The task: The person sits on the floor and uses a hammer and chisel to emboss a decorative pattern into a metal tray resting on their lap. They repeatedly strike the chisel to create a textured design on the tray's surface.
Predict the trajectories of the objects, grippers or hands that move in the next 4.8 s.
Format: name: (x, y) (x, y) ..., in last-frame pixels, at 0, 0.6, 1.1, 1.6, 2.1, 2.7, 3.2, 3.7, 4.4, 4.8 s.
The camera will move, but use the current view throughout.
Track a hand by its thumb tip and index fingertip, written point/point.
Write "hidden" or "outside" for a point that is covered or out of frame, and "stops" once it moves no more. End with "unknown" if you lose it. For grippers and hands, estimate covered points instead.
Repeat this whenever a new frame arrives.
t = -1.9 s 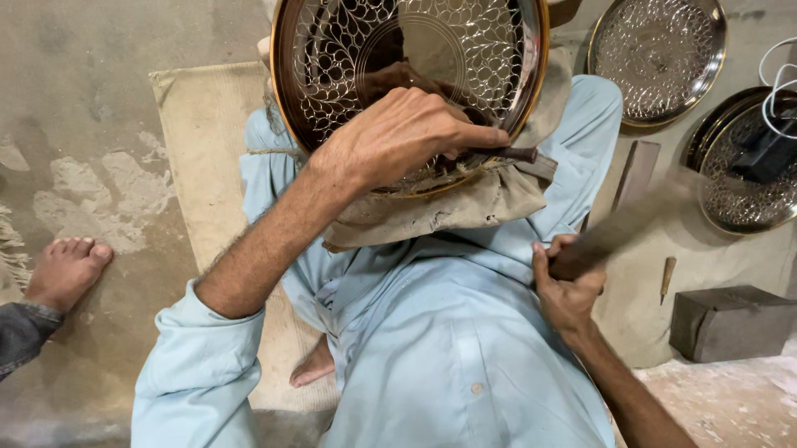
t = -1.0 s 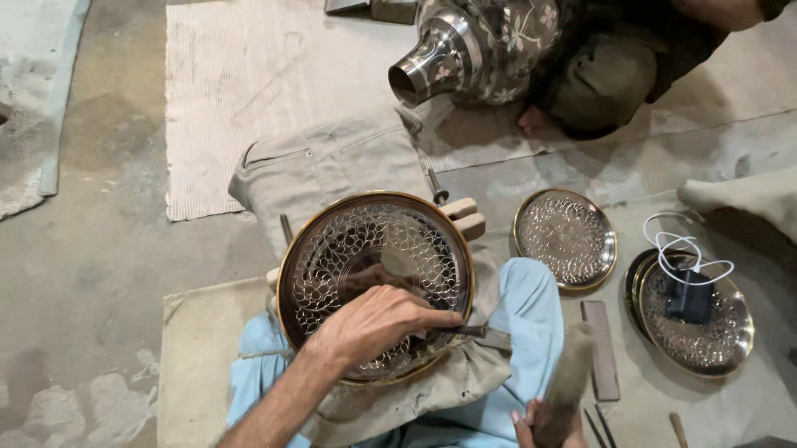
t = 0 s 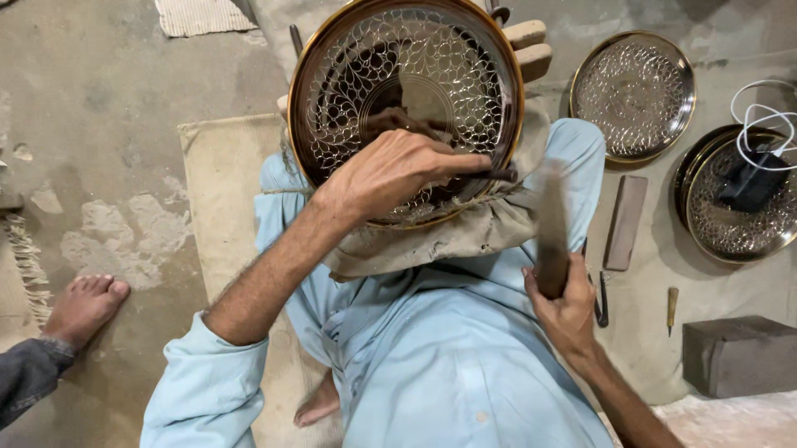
small dark metal chisel: (479, 174) (455, 134) (426, 128) (474, 142) (485, 163) (485, 150) (473, 145) (472, 137) stops
long wooden mallet stick: (552, 239) (584, 139) (568, 120) (589, 138) (577, 210) (589, 206) (581, 201) (577, 181) (619, 198) (563, 185)
left hand: (446, 173)/(487, 156) (434, 158)/(456, 114) (428, 152)/(421, 105) (447, 159)/(479, 122) (452, 163)/(493, 146) (441, 147)/(487, 133) (439, 157)/(476, 126) (444, 157)/(474, 119) (433, 155)/(471, 116) (437, 155)/(472, 114)
right hand: (524, 278)/(548, 263) (602, 194)/(635, 128) (638, 166)/(600, 97) (579, 205)/(620, 145) (555, 247)/(585, 229) (555, 244)/(579, 222) (561, 248)/(587, 216) (561, 239)/(604, 191) (566, 236)/(599, 210) (549, 243)/(581, 197)

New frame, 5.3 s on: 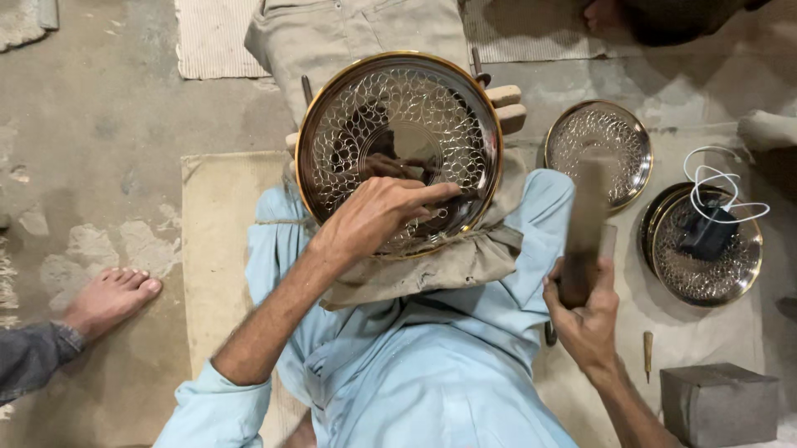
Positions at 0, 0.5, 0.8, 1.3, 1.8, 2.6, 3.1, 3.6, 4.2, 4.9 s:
small dark metal chisel: (448, 202) (435, 220) (447, 190) (448, 205) (444, 204) (439, 210) (396, 205) (396, 204) (378, 198) (377, 196)
long wooden mallet stick: (584, 243) (544, 259) (609, 220) (589, 249) (543, 260) (610, 252) (551, 232) (538, 176) (538, 161) (535, 154)
left hand: (422, 220)/(451, 189) (423, 226)/(446, 187) (428, 210)/(450, 165) (420, 222)/(456, 184) (422, 220)/(454, 183) (415, 225)/(451, 192) (405, 226)/(393, 188) (394, 222)/(384, 183) (393, 213)/(372, 186) (397, 210)/(366, 184)
right hand: (549, 280)/(575, 255) (549, 297)/(570, 255) (567, 264)/(603, 232) (559, 283)/(588, 253) (546, 309)/(566, 265) (555, 281)/(589, 250) (551, 279)/(568, 226) (570, 229)/(547, 153) (558, 164)/(495, 131) (554, 161)/(492, 123)

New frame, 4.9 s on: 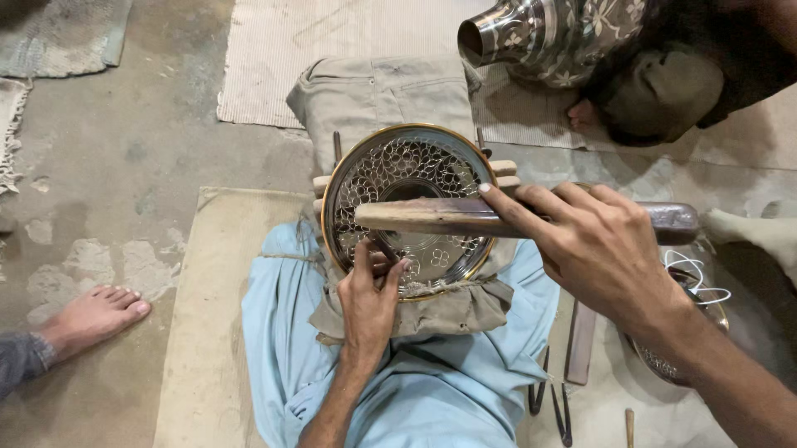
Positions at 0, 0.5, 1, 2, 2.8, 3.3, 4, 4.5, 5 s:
small dark metal chisel: (387, 251) (398, 248) (428, 245) (398, 251) (387, 251) (429, 271) (447, 258) (443, 246) (433, 240)
long wooden mallet stick: (526, 219) (537, 226) (546, 251) (539, 251) (519, 222) (531, 263) (547, 297) (522, 269) (523, 260)
left hand: (405, 264)/(378, 240) (410, 264)/(393, 234) (412, 269)/(421, 230) (401, 270)/(390, 236) (407, 267)/(385, 239) (415, 290)/(431, 253) (415, 264)/(456, 239) (423, 268)/(443, 230) (419, 265)/(429, 223)
right hand: (541, 225)/(491, 192) (550, 229)/(497, 198) (556, 275)/(536, 228) (553, 272)/(536, 230) (546, 226)/(495, 196) (561, 310)/(551, 241) (535, 326)/(558, 276) (546, 308)/(538, 255) (530, 301)/(538, 249)

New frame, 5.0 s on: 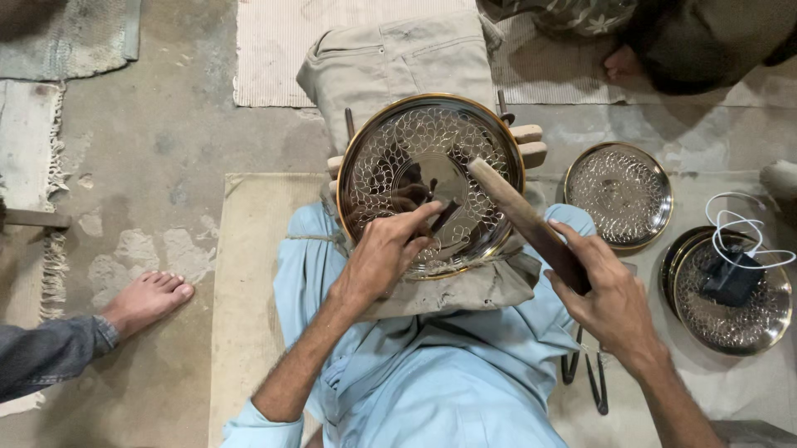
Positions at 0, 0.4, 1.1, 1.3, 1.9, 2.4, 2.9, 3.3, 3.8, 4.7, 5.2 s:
small dark metal chisel: (442, 218) (451, 225) (467, 256) (458, 234) (451, 222) (446, 216) (416, 201) (416, 210) (398, 217) (409, 210) (437, 208)
long wooden mallet stick: (540, 236) (566, 228) (579, 322) (530, 310) (556, 250) (560, 257) (610, 288) (597, 187) (537, 187) (569, 190) (572, 199)
left hand: (428, 244)/(438, 200) (418, 249)/(452, 208) (437, 255)/(471, 240) (431, 244)/(466, 219) (427, 244)/(453, 202) (426, 236)/(442, 198) (418, 227)/(413, 186) (416, 228)/(409, 194) (410, 228)/(391, 199) (416, 224)/(402, 192) (426, 229)/(437, 191)
right hand: (548, 280)/(557, 224) (560, 286)/(571, 233) (537, 338)/(565, 317) (529, 354)/(547, 313) (572, 291)/(570, 239) (573, 296)/(567, 240) (563, 296)/(577, 284) (584, 240)/(615, 184) (554, 198)/(513, 162) (570, 199)/(520, 166) (584, 226)/(568, 182)

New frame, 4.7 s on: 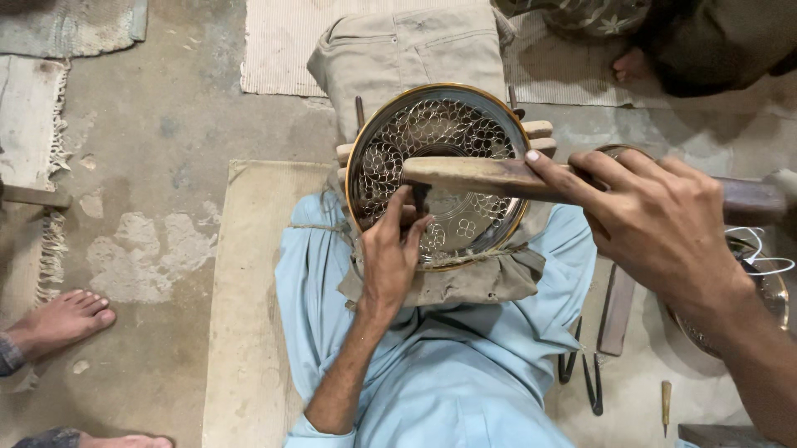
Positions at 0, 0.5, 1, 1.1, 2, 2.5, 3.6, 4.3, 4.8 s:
small dark metal chisel: (418, 202) (448, 200) (425, 203) (423, 201) (405, 205) (378, 193) (461, 187) (483, 201) (466, 193)
long wooden mallet stick: (583, 185) (583, 196) (582, 212) (579, 201) (579, 192) (556, 152) (590, 261) (592, 200) (576, 177)
left hand: (425, 216)/(413, 183) (435, 220)/(449, 182) (428, 222)/(422, 184) (424, 222)/(417, 185) (416, 218)/(401, 185) (401, 204)/(371, 183) (456, 212)/(461, 171) (468, 219)/(495, 184) (454, 212)/(467, 173)
right hand: (583, 196)/(536, 160) (593, 224)/(581, 179) (592, 237)/(573, 185) (589, 223)/(566, 176) (590, 210)/(561, 160) (546, 206)/(571, 174) (543, 277)/(551, 278) (591, 245)/(620, 199) (589, 224)/(600, 159)

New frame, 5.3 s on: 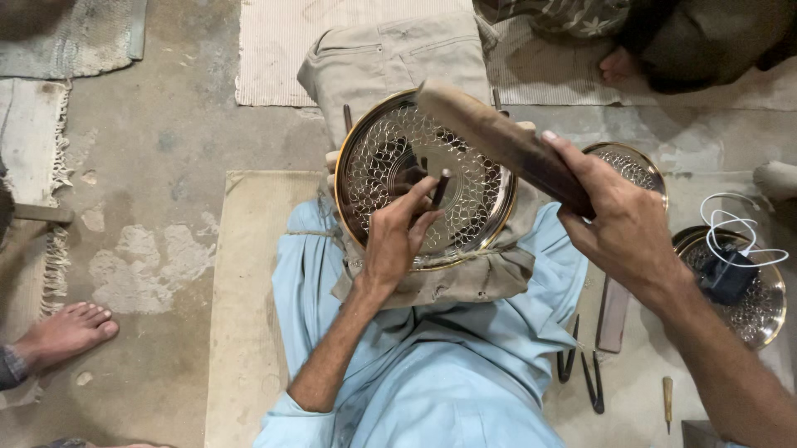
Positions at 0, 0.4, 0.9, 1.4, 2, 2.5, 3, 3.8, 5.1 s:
small dark metal chisel: (440, 190) (463, 202) (477, 226) (473, 215) (472, 215) (455, 205) (430, 197) (417, 197) (463, 208)
long wooden mallet stick: (533, 159) (555, 202) (598, 275) (561, 239) (594, 229) (595, 178) (553, 175) (527, 169) (565, 238)
left hand: (439, 214)/(435, 178) (446, 220)/(465, 184) (446, 230)/(484, 211) (450, 227)/(482, 198) (439, 219)/(479, 197) (439, 220)/(457, 186) (428, 213)/(425, 177) (425, 219)/(414, 186) (442, 224)/(466, 191)
right hand: (564, 203)/(553, 142) (570, 239)/(584, 183) (559, 281)/(577, 262) (562, 277)/(583, 245) (554, 260)/(573, 238) (566, 231)/(578, 199) (569, 188)/(546, 141) (558, 184)/(529, 138) (570, 275)/(583, 244)

